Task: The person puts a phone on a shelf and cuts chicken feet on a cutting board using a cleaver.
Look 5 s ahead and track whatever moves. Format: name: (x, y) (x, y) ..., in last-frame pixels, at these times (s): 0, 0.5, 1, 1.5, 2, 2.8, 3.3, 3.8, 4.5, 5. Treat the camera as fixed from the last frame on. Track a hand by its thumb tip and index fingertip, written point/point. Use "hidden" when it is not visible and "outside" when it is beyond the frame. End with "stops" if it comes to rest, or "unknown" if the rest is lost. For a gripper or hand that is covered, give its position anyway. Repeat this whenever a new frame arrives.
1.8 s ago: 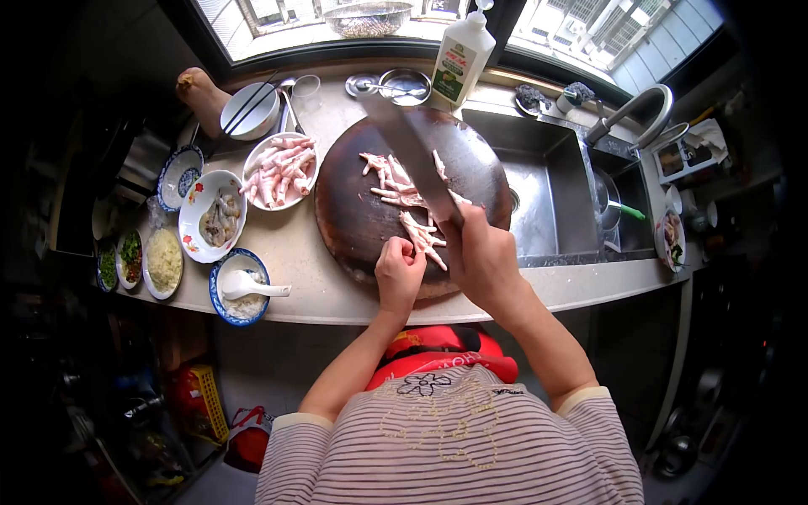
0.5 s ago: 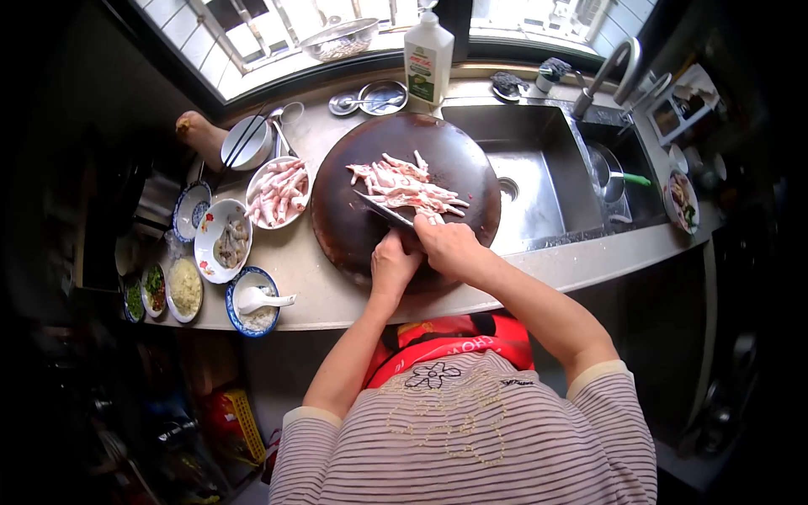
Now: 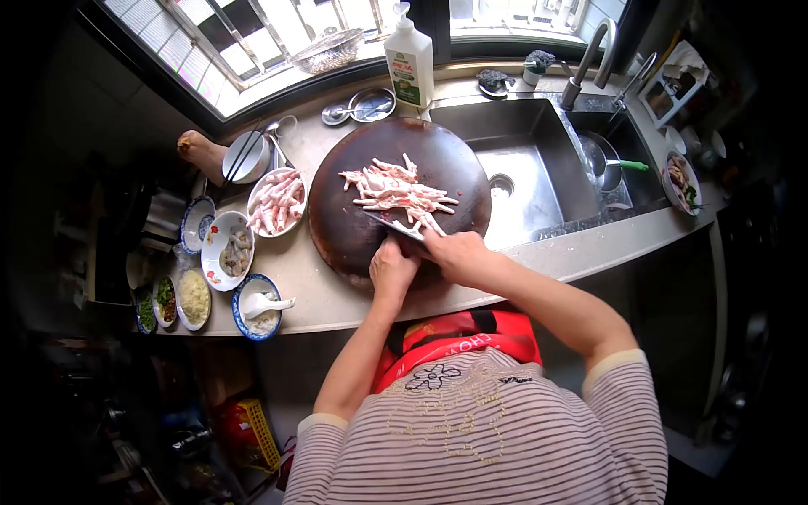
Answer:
steel cleaver with wooden handle: (404, 231) (427, 223) (427, 238) (426, 250) (420, 235) (411, 227) (472, 179) (431, 169) stops
raw chicken foot: (408, 242) (421, 247) (422, 255) (414, 250) (419, 254) (421, 280) (445, 235) (455, 235) (431, 252) (391, 190)
left hand: (416, 247)/(403, 243) (421, 247)/(408, 246) (425, 249)/(410, 252) (415, 241)/(407, 249) (425, 241)/(409, 245) (419, 267)/(420, 268) (447, 237)/(439, 234) (451, 240)/(450, 234) (434, 250)/(419, 242) (401, 185)/(366, 187)
right hand: (439, 257)/(436, 243) (463, 247)/(466, 234) (471, 265)/(468, 253) (459, 283)/(459, 274) (441, 267)/(446, 252) (446, 253)/(448, 241) (483, 188)/(488, 182) (445, 179)/(458, 177) (621, 113)/(620, 107) (621, 103)/(623, 105)

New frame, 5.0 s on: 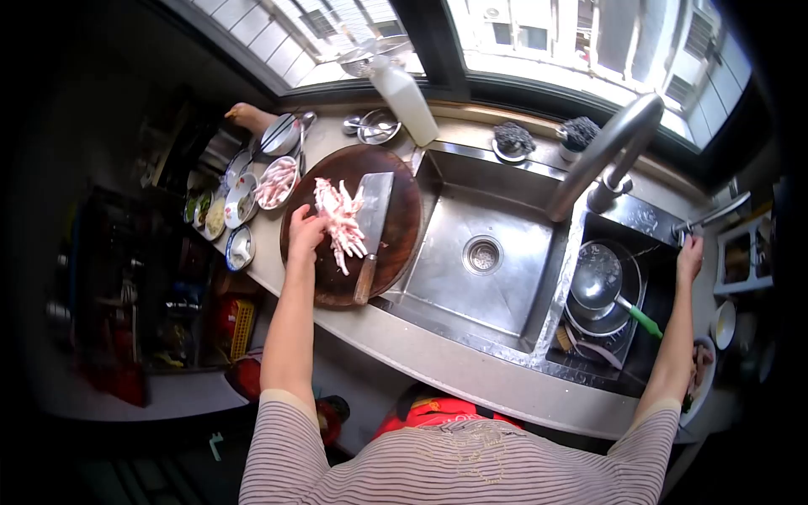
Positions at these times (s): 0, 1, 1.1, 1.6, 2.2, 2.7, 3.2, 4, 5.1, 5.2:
steel cleaver with wooden handle: (372, 221) (372, 221) (373, 217) (370, 201) (373, 210) (370, 219) (309, 230) stops
raw chicken foot: hidden (269, 186) (266, 186) (276, 224) (315, 235) (304, 249) (298, 258) (303, 256) stops
small chrome tap handle: (687, 232) (650, 231) stops
left hand: (326, 220)/(309, 208) (278, 194)/(281, 192) (270, 194)/(273, 193) (258, 215)/(267, 212) (303, 244)/(300, 231) (301, 248)/(304, 244) (295, 261)/(296, 261) stops
right hand: (689, 234)/(691, 238) (357, 264)/(368, 241) (361, 262)/(374, 236) (358, 248)/(361, 231) (361, 245)/(369, 249) (347, 262)/(351, 250) (293, 267)/(296, 261) (292, 262)/(297, 253) (288, 260)/(293, 258) (292, 260)/(299, 260)

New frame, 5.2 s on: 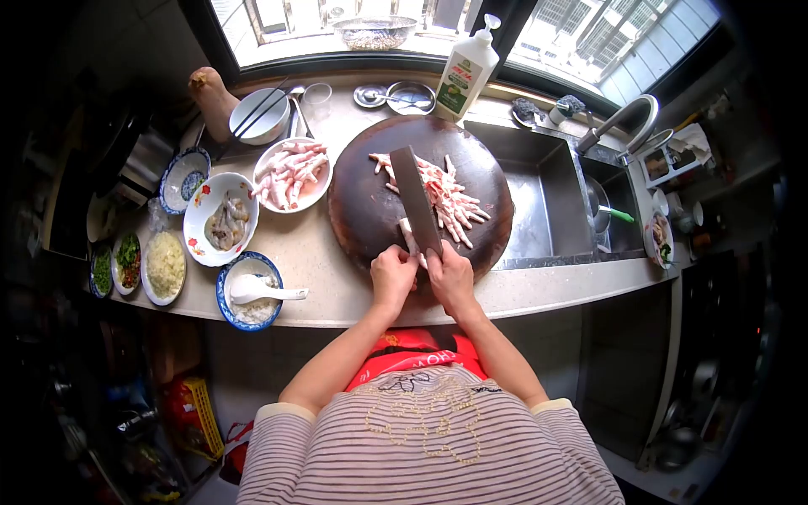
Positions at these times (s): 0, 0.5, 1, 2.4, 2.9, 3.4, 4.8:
steel cleaver with wooden handle: (418, 207) (417, 209) (434, 206) (422, 221) (451, 217) (510, 201) (370, 210)
raw chicken foot: (410, 242) (413, 246) (413, 246) (411, 249) (413, 242) (421, 250) (381, 241)
left hand: (413, 255)/(411, 262) (413, 255)/(411, 262) (406, 256)/(404, 262) (407, 257)/(405, 262) (415, 242)/(401, 244) (425, 248)/(412, 245) (384, 229)/(369, 234)
right hand: (431, 249)/(433, 248) (432, 246)/(437, 248) (446, 236)/(446, 241) (443, 252)/(450, 259) (473, 257)/(478, 261) (517, 236)/(521, 241) (410, 243)/(412, 235)

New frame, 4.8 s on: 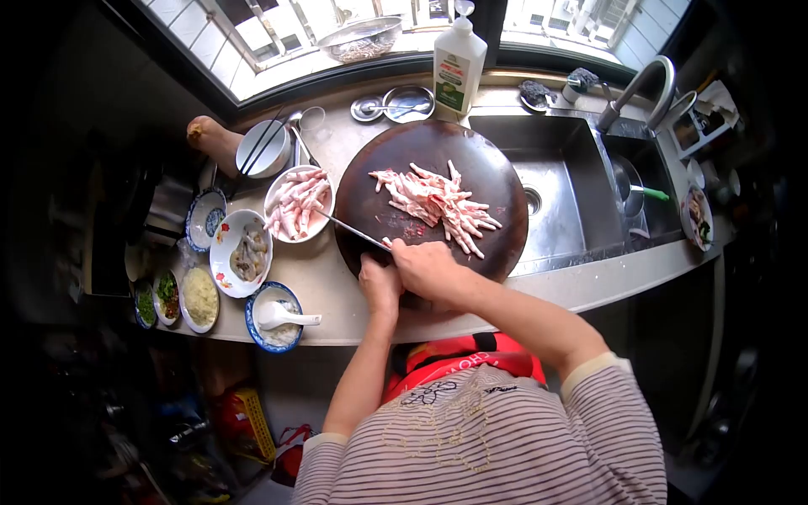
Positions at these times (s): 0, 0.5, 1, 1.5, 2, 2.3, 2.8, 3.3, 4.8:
steel cleaver with wooden handle: (366, 237) (391, 243) (429, 259) (514, 187) (505, 187) (504, 192) (510, 195) (511, 190) (409, 253)
raw chicken foot: (391, 259) (411, 279) (406, 280) (413, 225) (417, 204) stops
raw chicken foot: hidden hidden hidden hidden hidden (288, 206) (380, 250) (433, 261) (409, 269)
left hand: (390, 249)/(377, 254) (406, 264)/(397, 269) (407, 270)/(410, 272) (416, 230)/(410, 222) (331, 194)/(321, 186) (297, 208)/(281, 206) (359, 251)/(365, 255) (431, 255)/(415, 241) (409, 273)/(405, 273)
right hand: (409, 266)/(412, 257) (433, 274)/(439, 263) (470, 278)/(474, 270) (531, 229)/(536, 227) (528, 229)/(535, 227) (527, 229)/(534, 226) (530, 226)/(538, 225) (529, 229)/(537, 228) (442, 291)/(450, 289)

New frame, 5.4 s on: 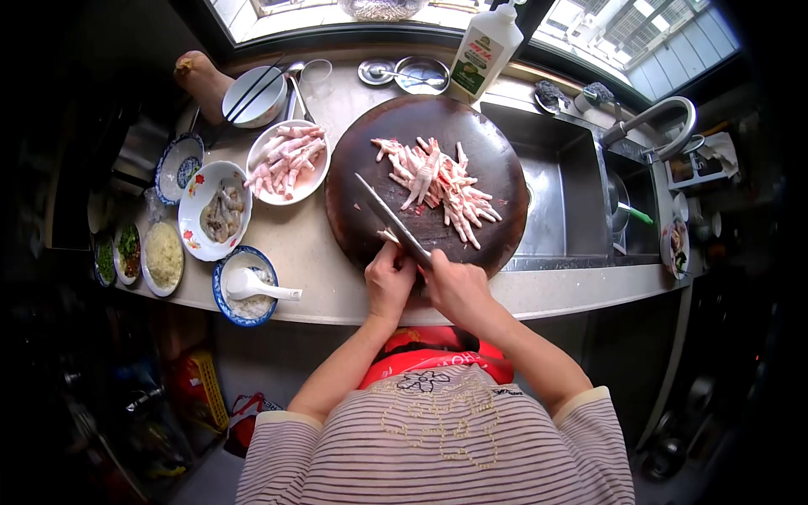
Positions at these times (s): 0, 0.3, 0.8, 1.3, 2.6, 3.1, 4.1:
steel cleaver with wooden handle: (396, 225) (415, 255) (396, 227) (397, 211) (383, 218) (393, 218) (396, 203)
right hand: (431, 276)/(441, 271) (450, 295)/(455, 289) (431, 269)/(440, 266) (425, 256)/(436, 253) (414, 263)/(418, 262) (420, 264)/(429, 262) (425, 247)/(438, 246)

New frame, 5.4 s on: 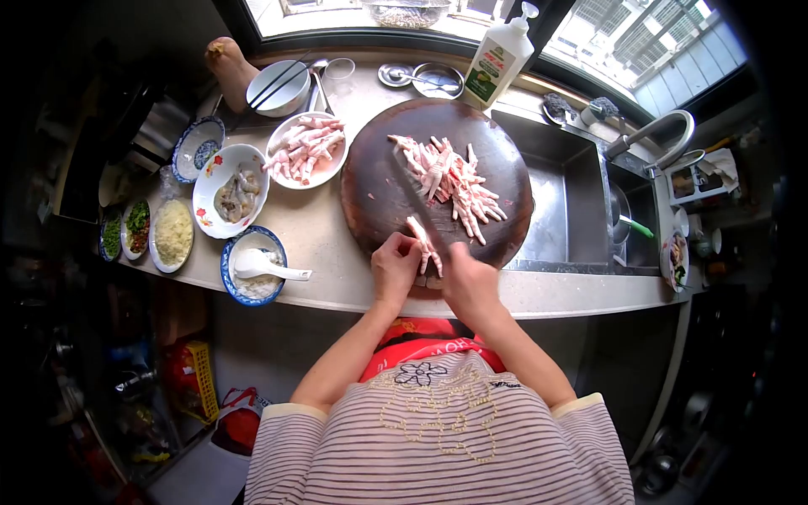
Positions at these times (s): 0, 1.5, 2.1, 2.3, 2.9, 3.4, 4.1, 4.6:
steel cleaver with wooden handle: (419, 205) (434, 190) (440, 189) (427, 197) (498, 178) (523, 192) (422, 181) (418, 210)
raw chicken foot: (424, 245) (429, 242) (430, 241) (427, 239) (431, 238) (422, 229) (415, 236) (406, 231)
left hand: (414, 242)/(412, 247) (418, 240)/(416, 243) (414, 240)/(414, 243) (415, 240)/(415, 244) (418, 238)/(413, 239) (423, 228)/(409, 218) (400, 232)/(398, 232) (406, 230)/(404, 229)
right hand: (444, 261)/(453, 259) (457, 252)/(467, 252) (462, 248)/(472, 243) (455, 260)/(461, 252) (508, 231)/(516, 232) (522, 236)/(528, 238) (447, 252)/(454, 236) (436, 263)/(445, 255)

